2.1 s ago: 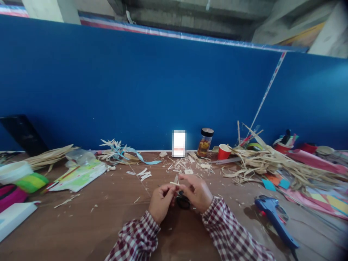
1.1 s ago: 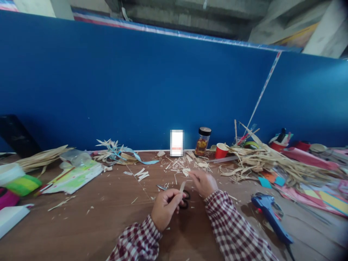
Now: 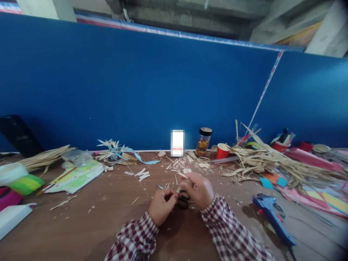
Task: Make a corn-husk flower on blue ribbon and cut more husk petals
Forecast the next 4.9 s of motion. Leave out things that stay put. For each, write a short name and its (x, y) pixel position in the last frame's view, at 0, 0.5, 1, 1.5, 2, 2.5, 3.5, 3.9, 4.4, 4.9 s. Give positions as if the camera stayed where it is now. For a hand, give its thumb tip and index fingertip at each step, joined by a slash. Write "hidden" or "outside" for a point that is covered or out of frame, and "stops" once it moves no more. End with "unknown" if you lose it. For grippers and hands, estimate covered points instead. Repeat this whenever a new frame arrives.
small corn-husk strip: (178, 189) (173, 186) (173, 187) (177, 188) (177, 189) (175, 184) (171, 187) (169, 183) (165, 180) (160, 178)
long thin wooden stick: (214, 193) (214, 193) (214, 193) (214, 193) (214, 193) (219, 184) (216, 183) stops
left hand: (180, 193)/(181, 199) (173, 186)/(174, 188) (177, 188)/(175, 190) (180, 191)/(179, 197) (181, 194)/(182, 201) (176, 189)/(178, 190) (169, 182)/(171, 187) (171, 183)/(170, 185) (168, 181)/(166, 181) (163, 179)/(160, 177)
right hand: (184, 181)/(182, 177) (179, 192)/(173, 185) (182, 184)/(174, 179) (181, 184)/(179, 187) (180, 184)/(179, 188) (200, 173)/(196, 169) (174, 192)/(175, 183) (178, 186)/(178, 182) (182, 194)/(181, 188) (188, 195)/(181, 186)

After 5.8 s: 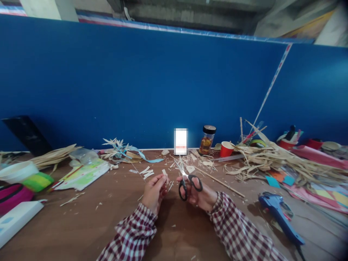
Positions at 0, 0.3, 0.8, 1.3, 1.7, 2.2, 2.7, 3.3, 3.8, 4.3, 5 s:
small corn-husk strip: (165, 174) (165, 175) (172, 182) (176, 184) (176, 184) (156, 172) (165, 176) (175, 182) (179, 180) (171, 176) (165, 174)
black-handled scissors: (186, 179) (186, 181) (184, 177) (180, 187) (178, 187) (183, 195) (196, 168) (184, 179) (184, 179) (182, 182) (176, 193)
left hand: (168, 175)/(167, 176) (167, 175)/(166, 175) (174, 180)/(175, 181) (178, 184)/(177, 186) (176, 183)/(177, 184) (157, 172)/(159, 170) unknown
right hand: (195, 179)/(181, 181) (197, 180)/(180, 183) (189, 179)/(179, 178) (176, 204)/(177, 183) (178, 202)/(175, 178) (190, 201)/(178, 183) (193, 172)/(191, 164) (178, 192)/(180, 178) (179, 192)/(181, 178) (178, 191)/(179, 179) (173, 198)/(170, 193)

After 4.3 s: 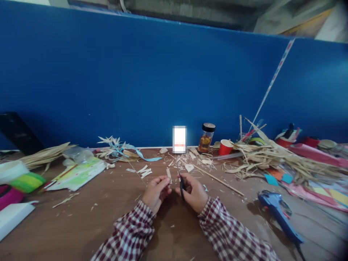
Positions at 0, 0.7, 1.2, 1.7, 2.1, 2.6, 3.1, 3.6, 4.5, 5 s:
small corn-husk strip: (169, 175) (163, 173) (165, 174) (165, 174) (165, 175) (171, 181) (176, 186) (172, 181) (177, 180) (177, 180)
black-handled scissors: (181, 182) (176, 194) (175, 191) (175, 191) (176, 191) (183, 181) stops
left hand: (171, 179)/(169, 179) (164, 175)/(164, 175) (167, 177)/(166, 178) (168, 177)/(167, 180) (168, 178)/(168, 180) (175, 182)/(171, 184) (178, 187)/(174, 189) (174, 181)/(172, 183) (179, 185)/(177, 187) (179, 184)/(177, 185)
right hand: (176, 191)/(177, 178) (171, 198)/(169, 192) (172, 197)/(169, 193) (171, 198)/(169, 193) (172, 198)/(169, 192) (176, 188)/(178, 176) (179, 186)/(180, 174) (176, 191)/(178, 176) stops

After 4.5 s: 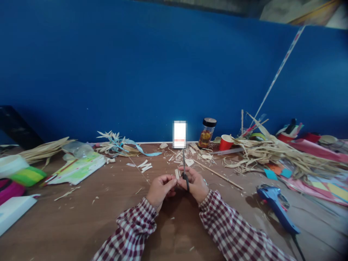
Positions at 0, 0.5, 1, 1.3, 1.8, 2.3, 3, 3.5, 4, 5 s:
small corn-husk strip: (177, 175) (177, 175) (176, 173) (176, 173) (168, 168) (160, 164) (163, 165) stops
black-handled scissors: (185, 174) (184, 174) (185, 174) (185, 174) (181, 178) (178, 184) stops
left hand: (178, 179)/(177, 181) (178, 179)/(177, 180) (178, 178)/(176, 180) (178, 179)/(176, 181) (171, 172)/(169, 175) (163, 168)/(162, 169) (166, 169)/(164, 171) stops
right hand: (178, 183)/(180, 170) (177, 184)/(180, 170) (177, 183)/(179, 170) (177, 183)/(179, 170) (175, 184)/(175, 175) (174, 188)/(170, 183) (173, 191)/(168, 187) stops

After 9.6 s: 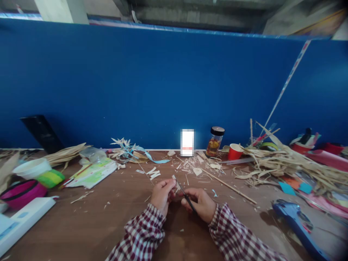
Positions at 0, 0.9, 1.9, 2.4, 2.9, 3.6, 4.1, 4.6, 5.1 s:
small corn-husk strip: (176, 181) (175, 181) (184, 189) (185, 184) (183, 182) (173, 175) stops
black-handled scissors: (185, 195) (186, 194) (191, 185) (193, 183) (193, 183) (186, 194) stops
left hand: (177, 179)/(175, 182) (176, 179)/(175, 181) (185, 185)/(182, 182) (188, 188)/(185, 190) (186, 186)/(184, 190) (175, 177)/(174, 179) stops
right hand: (181, 202)/(178, 197) (181, 199)/(179, 194) (185, 196)/(185, 183) (186, 192)/(187, 179) (186, 190)/(187, 180) (183, 199)/(178, 197) stops

